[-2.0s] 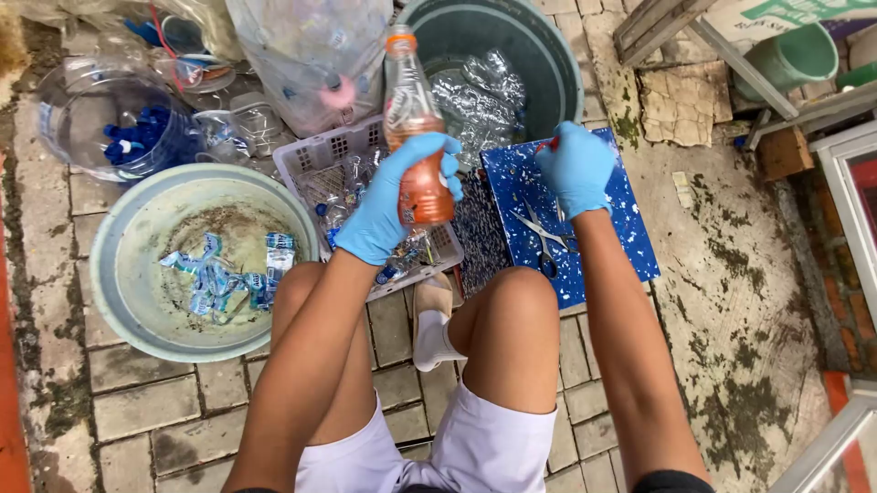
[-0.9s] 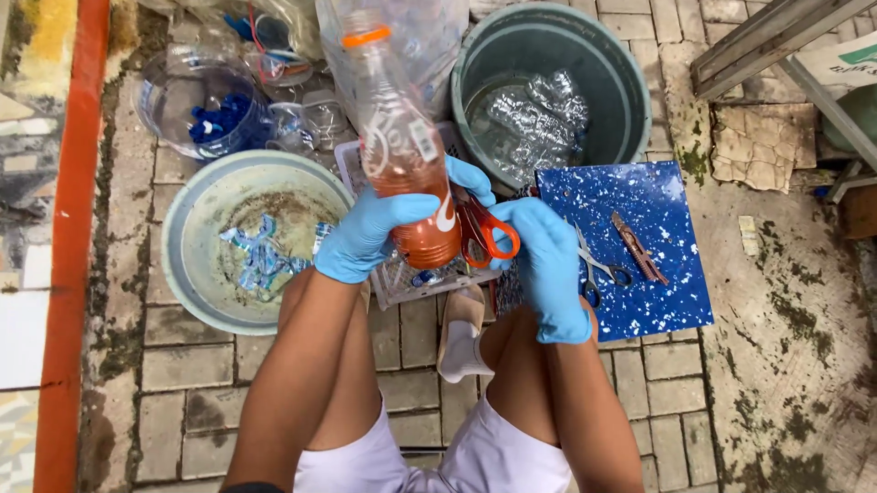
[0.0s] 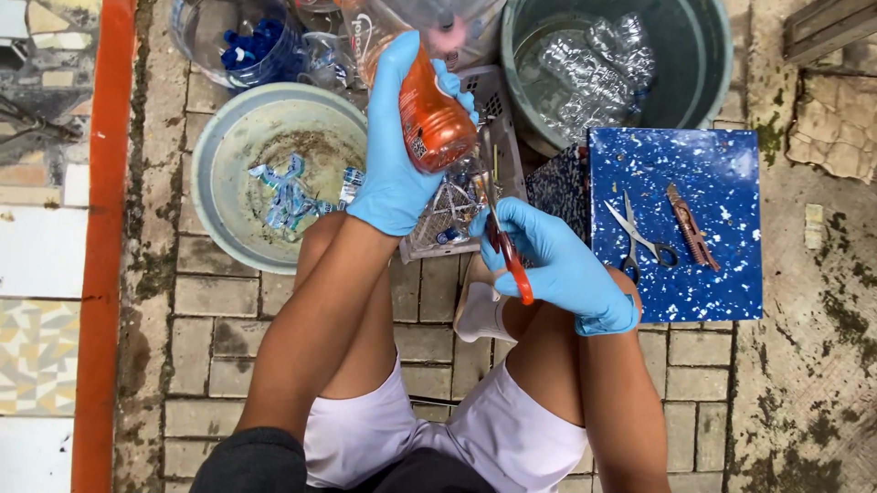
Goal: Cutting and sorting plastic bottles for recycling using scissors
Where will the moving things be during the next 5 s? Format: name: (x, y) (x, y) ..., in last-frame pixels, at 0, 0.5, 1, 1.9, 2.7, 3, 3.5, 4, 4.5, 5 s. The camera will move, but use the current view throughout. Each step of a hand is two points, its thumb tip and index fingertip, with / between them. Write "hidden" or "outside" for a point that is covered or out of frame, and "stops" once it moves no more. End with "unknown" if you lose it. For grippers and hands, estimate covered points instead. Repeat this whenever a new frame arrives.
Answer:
clear plastic bottle with orange label: (411, 85) (392, 92) (397, 97) (404, 108) (391, 102) (387, 104) (391, 103) (389, 102) (384, 99) (373, 90)
orange-handled scissors: (499, 233) (482, 235) (475, 232) (474, 234) (479, 233) (479, 231) (478, 235) (478, 233) (478, 233) (482, 226)
left hand: (411, 44)/(431, 65) (382, 51)/(403, 53) (377, 55)/(392, 62) (379, 66)/(404, 69) (355, 71)/(390, 62) (357, 68)/(400, 66) (360, 67)/(404, 67) (358, 65)/(400, 70) (357, 66)/(394, 66) (354, 54)/(389, 63)
right hand: (488, 286)/(481, 242) (480, 293)/(475, 263) (473, 275)/(473, 262) (484, 287)/(470, 261) (480, 278)/(467, 262) (477, 271)/(476, 262) (483, 285)/(465, 257) (485, 284)/(473, 266) (480, 284)/(475, 270) (488, 279)/(468, 253)

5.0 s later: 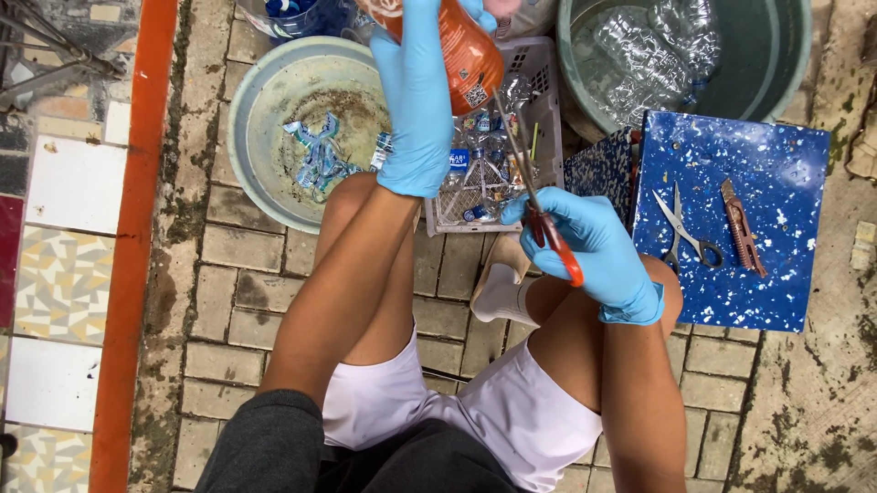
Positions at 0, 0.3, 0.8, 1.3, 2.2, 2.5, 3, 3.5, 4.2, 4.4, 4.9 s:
clear plastic bottle with orange label: (441, 34) (445, 23) (431, 17) (440, 21) (443, 31) (449, 32) (482, 31) (450, 13) outside outside outside
orange-handled scissors: (532, 199) (524, 186) (565, 152) (544, 190) (528, 200) (526, 201) (550, 184) (546, 206) (555, 208) (555, 206) (543, 212)
left hand: outside/(461, 6) outside outside outside outside outside outside outside outside outside outside
right hand: (530, 254)/(513, 225) (516, 240)/(506, 202) (555, 197)/(533, 180) (554, 243)/(521, 219) (527, 253)/(513, 242) (528, 257)/(510, 243) (551, 241)/(524, 215) (552, 256)/(526, 235) (556, 254)/(538, 245) (561, 257)/(536, 242) (550, 263)/(532, 247)

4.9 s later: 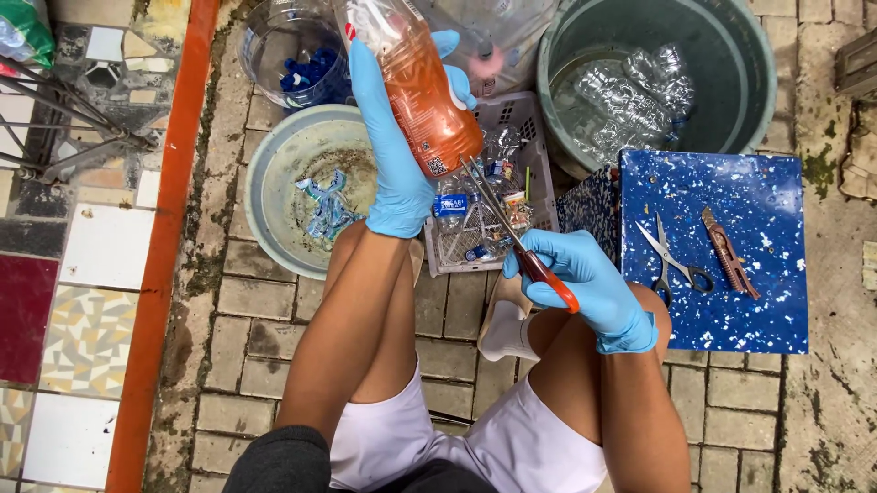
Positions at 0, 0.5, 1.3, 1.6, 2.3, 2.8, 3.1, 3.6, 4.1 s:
clear plastic bottle with orange label: (414, 74) (412, 73) (419, 73) (428, 81) (434, 76) (434, 73) (432, 76) (432, 77) (462, 70)
orange-handled scissors: (518, 246) (517, 246) (472, 265) (476, 277) (490, 267) (495, 266) (499, 269) (497, 271) (734, 203)
left hand: (361, 60)/(454, 46) (357, 54)/(454, 44) (361, 60)/(466, 21) (377, 58)/(479, 38) (391, 57)/(469, 44) (390, 59)/(467, 70) (389, 62)/(465, 68) (386, 60)/(462, 64) (439, 56)/(487, 75)
right hand: (529, 293)/(512, 279) (528, 293)/(511, 279) (447, 317)/(481, 306) (473, 329)/(475, 324) (489, 318)/(486, 317) (480, 315)/(485, 313) (499, 321)/(492, 316) (495, 323)/(492, 320) (684, 219)/(733, 222)

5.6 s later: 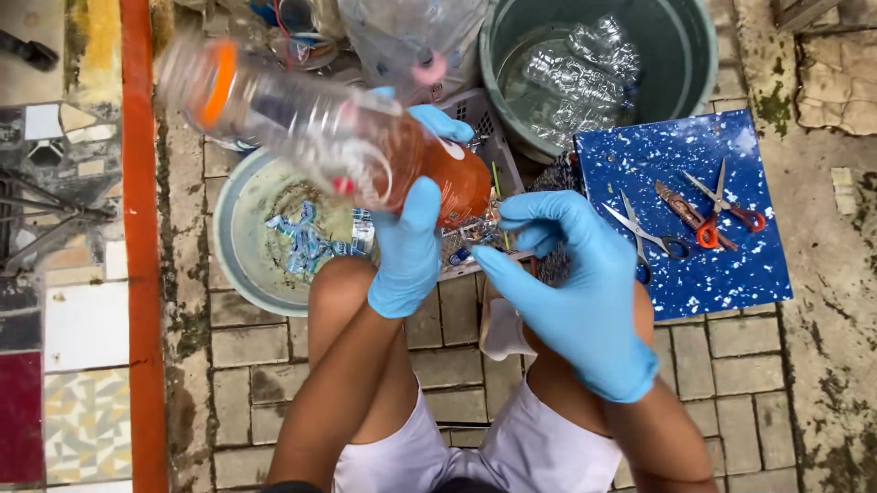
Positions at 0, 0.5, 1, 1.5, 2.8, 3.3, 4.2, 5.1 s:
clear plastic bottle with orange label: (343, 140) (375, 200) (381, 200) (408, 203) (486, 185) (452, 150) (492, 126) (507, 117)
left hand: (434, 182)/(444, 133) (488, 205)/(455, 136) (520, 198)/(491, 134) (515, 202)/(484, 139) (542, 206)/(527, 133) (525, 200)/(512, 132) (535, 182)/(470, 97) (522, 178)/(505, 106)
right hand: (479, 253)/(506, 210) (502, 211)/(503, 217) (531, 186)/(520, 190) (540, 194)/(517, 201) (526, 184)/(519, 204) (522, 194)/(520, 203) (524, 182)/(522, 187) (530, 182)/(506, 164)

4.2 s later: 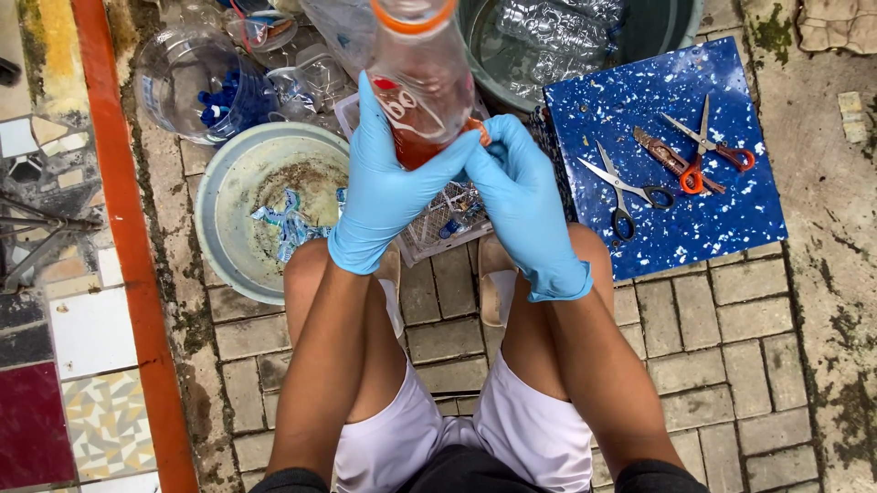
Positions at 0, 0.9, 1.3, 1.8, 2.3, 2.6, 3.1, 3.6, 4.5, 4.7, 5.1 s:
clear plastic bottle with orange label: (422, 85) (435, 72) (429, 82) (428, 81) (428, 84) (446, 87) (426, 95) (444, 134) (396, 210) (378, 209) (364, 195)
left hand: (477, 141)/(397, 55) (458, 138)/(428, 60) (444, 136)/(414, 59) (435, 134)/(396, 56) (438, 124)/(410, 62) (457, 137)/(425, 68) (396, 98)/(427, 79) (463, 177)/(435, 94) (429, 146)/(453, 155) (403, 141)/(413, 151) (380, 124)/(406, 152)
right hand: (465, 143)/(465, 148) (472, 142)/(448, 125) (461, 151)/(447, 183) (459, 156)/(477, 188) (454, 159)/(440, 178) (463, 155)/(455, 193) (422, 193)/(427, 154) (495, 117)/(493, 131) (449, 152)/(433, 158) (441, 174)/(428, 196) (425, 205)/(425, 154)

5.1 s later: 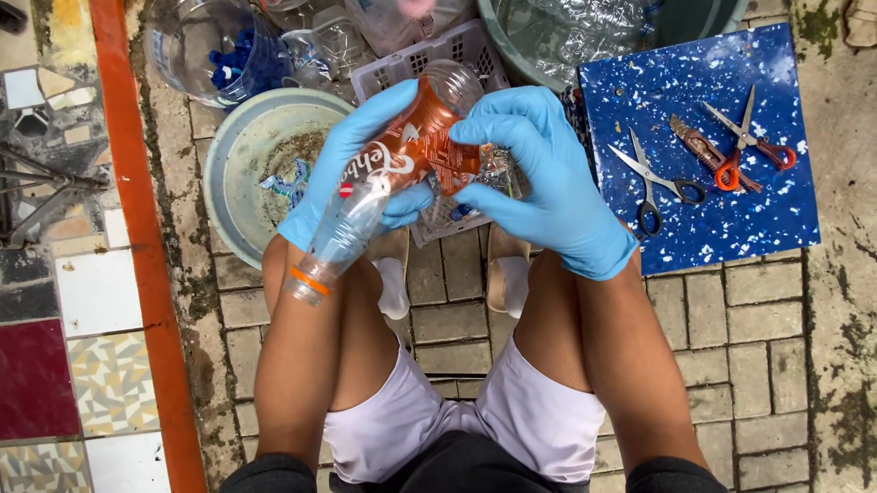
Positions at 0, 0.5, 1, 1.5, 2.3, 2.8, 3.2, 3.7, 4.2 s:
clear plastic bottle with orange label: (389, 171) (481, 85) (441, 87) (457, 76) (453, 52) (448, 47) (446, 69) (466, 87) (463, 98)
left hand: (410, 94)/(436, 126) (436, 161)/(461, 77) (467, 111)/(475, 74) (496, 91)/(492, 57) (477, 82)/(464, 22) (482, 81)/(453, 19) (504, 103)/(460, 30) (479, 135)/(446, 40) (469, 155)/(449, 59)
right hand: (453, 186)/(458, 130) (598, 71)/(579, 83) (530, 112)/(522, 120) (577, 132)/(563, 134) (526, 114)/(535, 90) (521, 117)/(547, 99) (498, 105)/(505, 92) (532, 86)/(547, 73) (536, 88)/(547, 77)

